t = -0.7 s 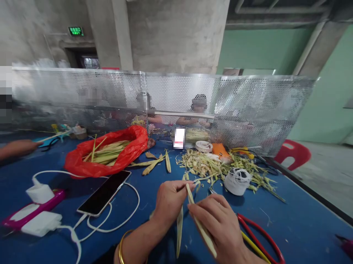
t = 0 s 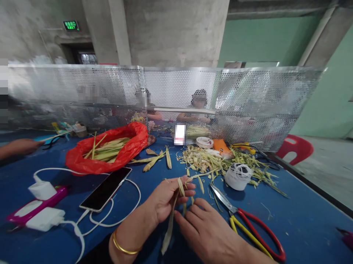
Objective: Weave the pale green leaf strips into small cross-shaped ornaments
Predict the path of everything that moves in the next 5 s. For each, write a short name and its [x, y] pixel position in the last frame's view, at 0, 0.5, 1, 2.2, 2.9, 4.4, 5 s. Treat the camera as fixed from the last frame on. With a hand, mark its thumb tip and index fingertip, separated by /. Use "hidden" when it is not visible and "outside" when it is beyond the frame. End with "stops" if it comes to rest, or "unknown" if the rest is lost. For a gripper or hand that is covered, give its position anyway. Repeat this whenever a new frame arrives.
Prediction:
pale green woven leaf strip ornament: [181, 188] [190, 201] [196, 194] [189, 184] [199, 192] [193, 190] [197, 193]
left hand: [188, 176]/[191, 182] [197, 183]/[199, 193] [198, 183]/[196, 189] [191, 182]/[190, 181] [202, 196]/[203, 194] [193, 186]/[191, 187] [200, 191]/[197, 191]
right hand: [184, 228]/[177, 219] [197, 211]/[188, 212] [200, 187]/[199, 195] [195, 199]/[193, 200] [204, 190]/[203, 196] [206, 191]/[200, 193] [211, 181]/[213, 191]

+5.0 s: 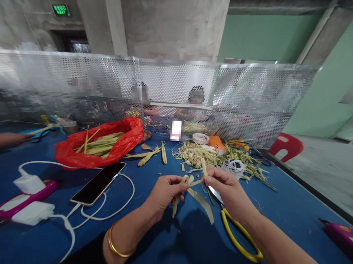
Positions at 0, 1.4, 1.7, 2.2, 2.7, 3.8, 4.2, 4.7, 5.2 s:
pale green woven leaf strip ornament: [190, 187] [199, 202] [203, 207] [200, 201] [192, 194] [184, 182] [183, 180] [183, 179] [183, 176]
left hand: [193, 185]/[190, 185] [198, 204]/[199, 210] [205, 212]/[202, 220] [204, 203]/[199, 210] [196, 190]/[193, 197] [189, 178]/[191, 180] [190, 179]/[190, 180] [192, 182]/[189, 182] [188, 177]/[186, 174]
right hand: [204, 175]/[206, 185] [193, 189]/[196, 193] [200, 174]/[204, 184] [199, 176]/[200, 183] [197, 185]/[194, 190] [184, 201]/[190, 213] [184, 206]/[189, 219] [191, 188]/[192, 194] [203, 181]/[201, 189]

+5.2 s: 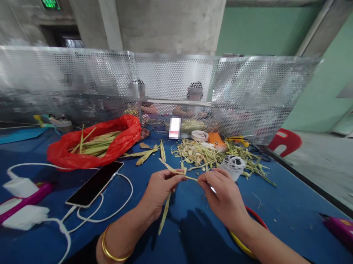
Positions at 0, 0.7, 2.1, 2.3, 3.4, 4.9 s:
pale green woven leaf strip ornament: [182, 175] [189, 184] [191, 190] [192, 197] [186, 178] [190, 190]
left hand: [187, 176]/[185, 172] [189, 176]/[190, 184] [190, 177]/[193, 193] [194, 186]/[194, 196] [189, 178]/[187, 183] [198, 201]/[200, 209]
right hand: [203, 180]/[201, 188] [199, 180]/[194, 175] [196, 184]/[190, 185] [195, 184]/[195, 191] [197, 186]/[197, 196] [190, 191]/[192, 192]

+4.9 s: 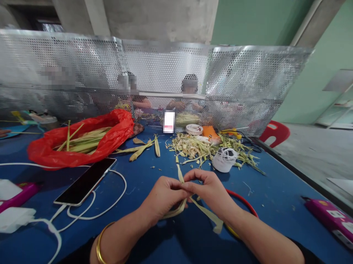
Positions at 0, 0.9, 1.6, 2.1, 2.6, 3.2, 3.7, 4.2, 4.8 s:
pale green woven leaf strip ornament: [183, 183] [181, 180] [176, 172] [180, 175] [179, 174] [175, 172] [182, 183] [180, 180] [181, 183]
left hand: [191, 193]/[193, 201] [185, 174]/[183, 183] [182, 172]/[180, 171] [187, 178]/[183, 175] [183, 175]/[180, 170] [181, 171]/[179, 171] [187, 179]/[185, 183] [183, 174]/[183, 177] [185, 176]/[180, 180]
right hand: [183, 184]/[185, 185] [189, 172]/[188, 177] [185, 187]/[182, 185] [182, 188]/[184, 197] [182, 188]/[183, 199] [185, 185]/[181, 187] [193, 173]/[187, 178] [192, 173]/[187, 173] [185, 180]/[185, 184]

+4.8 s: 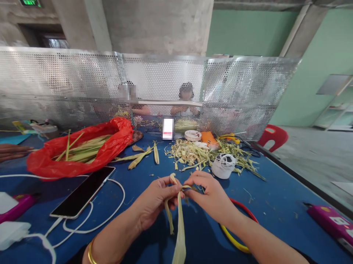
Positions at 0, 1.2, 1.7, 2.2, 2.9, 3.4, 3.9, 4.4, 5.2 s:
pale green woven leaf strip ornament: [180, 192] [181, 192] [175, 193] [174, 192] [181, 189] [182, 188] [181, 187] [182, 188] [177, 186]
left hand: [184, 184]/[179, 189] [197, 207]/[198, 218] [180, 181]/[182, 188] [181, 182]/[182, 186] [184, 180]/[183, 185] [182, 180]/[182, 184] [179, 180]/[179, 182] [180, 182]/[181, 184] [177, 180]/[180, 183]
right hand: [184, 189]/[184, 193] [181, 195]/[182, 197] [179, 224]/[173, 213] [177, 217]/[166, 209] [186, 185]/[184, 186] [187, 182]/[187, 185] [183, 185]/[198, 194] [185, 186]/[199, 197] [187, 191]/[178, 190]

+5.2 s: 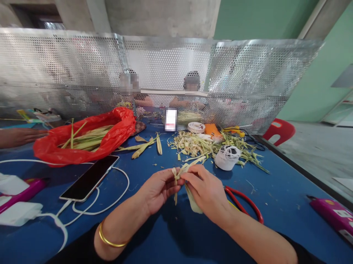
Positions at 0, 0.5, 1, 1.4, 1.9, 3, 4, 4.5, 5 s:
pale green woven leaf strip ornament: [180, 175] [181, 175] [184, 178] [187, 178] [186, 178] [186, 178] [182, 175] stops
left hand: [180, 169]/[183, 172] [180, 169]/[183, 172] [184, 172]/[186, 174] [187, 171]/[187, 175] [190, 172]/[189, 178] [188, 174]/[188, 177] [186, 173]/[183, 172] stops
right hand: [190, 180]/[181, 178] [188, 180]/[183, 181] [189, 188]/[184, 184] [191, 177]/[187, 179] [191, 174]/[191, 180] [193, 174]/[193, 182] [189, 185]/[182, 189] [194, 173]/[196, 183] [194, 172]/[199, 185]

